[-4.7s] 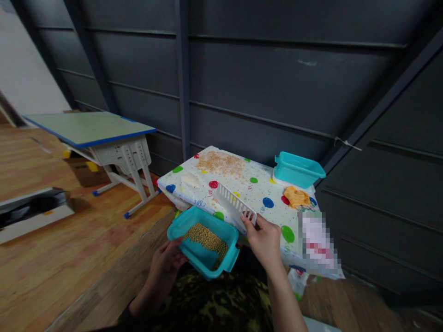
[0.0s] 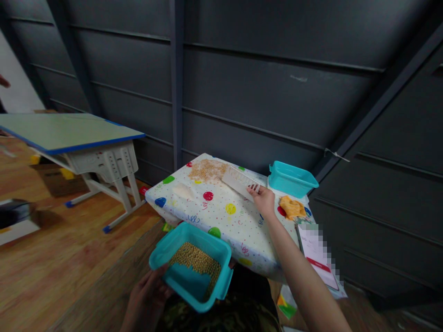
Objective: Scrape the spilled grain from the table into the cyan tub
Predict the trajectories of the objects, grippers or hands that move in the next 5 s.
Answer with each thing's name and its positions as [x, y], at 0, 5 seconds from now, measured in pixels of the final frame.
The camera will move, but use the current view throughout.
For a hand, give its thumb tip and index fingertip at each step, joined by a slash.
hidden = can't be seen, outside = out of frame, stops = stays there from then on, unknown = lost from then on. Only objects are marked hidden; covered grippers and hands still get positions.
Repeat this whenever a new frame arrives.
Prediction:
white slotted plastic scraper: [239, 183] [223, 207]
right hand: [246, 187]/[249, 195] [230, 215]/[226, 214]

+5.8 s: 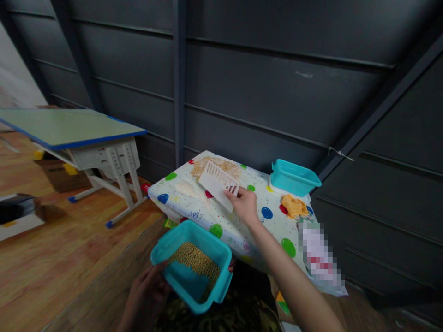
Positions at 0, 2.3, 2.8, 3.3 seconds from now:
white slotted plastic scraper: [218, 184] [197, 179] [207, 189] [200, 173]
right hand: [223, 191]/[225, 199] [205, 185]/[208, 195] [214, 190]/[218, 188] [208, 176]/[211, 174]

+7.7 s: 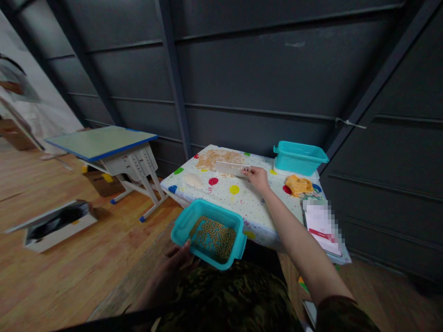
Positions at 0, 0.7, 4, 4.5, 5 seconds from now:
cyan tub with soybeans: [209, 234] [194, 241] [199, 238] [202, 236] [205, 234]
white slotted plastic scraper: [230, 170] [229, 171] [226, 175] [229, 180] [242, 189]
left hand: [192, 239]/[191, 243] [176, 240]/[174, 246] [183, 235]/[180, 243] [186, 234]/[182, 242] [190, 233]/[186, 235]
right hand: [240, 170]/[247, 176] [237, 170]/[244, 176] [236, 179]/[244, 185] [239, 184]/[247, 193] [251, 191]/[259, 204]

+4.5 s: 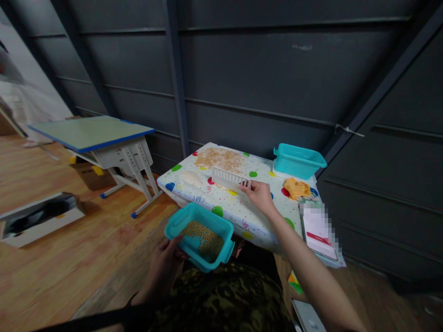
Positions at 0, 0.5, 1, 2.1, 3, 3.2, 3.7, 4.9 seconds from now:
white slotted plastic scraper: [230, 180] [243, 190] [245, 200] [238, 195] [238, 190] [238, 191] [233, 197] [230, 188]
left hand: [184, 234]/[179, 242] [188, 233]/[183, 235] [189, 232]/[184, 235] [186, 229]/[181, 234] [185, 229]/[179, 232] [184, 229]/[180, 231] [186, 230]/[181, 232] [182, 229]/[178, 234]
right hand: [240, 185]/[247, 194] [252, 192]/[259, 206] [256, 204]/[261, 218] [249, 201]/[256, 216] [249, 192]/[257, 207] [248, 194]/[256, 208] [247, 200]/[255, 214] [242, 193]/[248, 204]

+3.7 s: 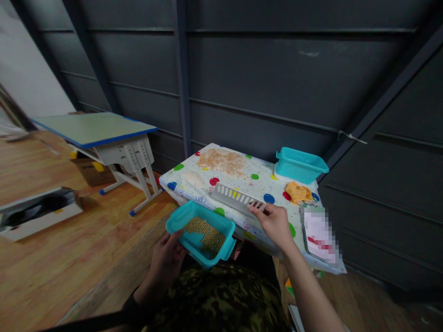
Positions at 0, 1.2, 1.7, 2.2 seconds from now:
white slotted plastic scraper: [235, 199] [232, 190] [237, 185] [231, 200]
right hand: [249, 203]/[256, 217] [244, 195]/[250, 207] [246, 192]/[249, 203] [245, 204]/[243, 208]

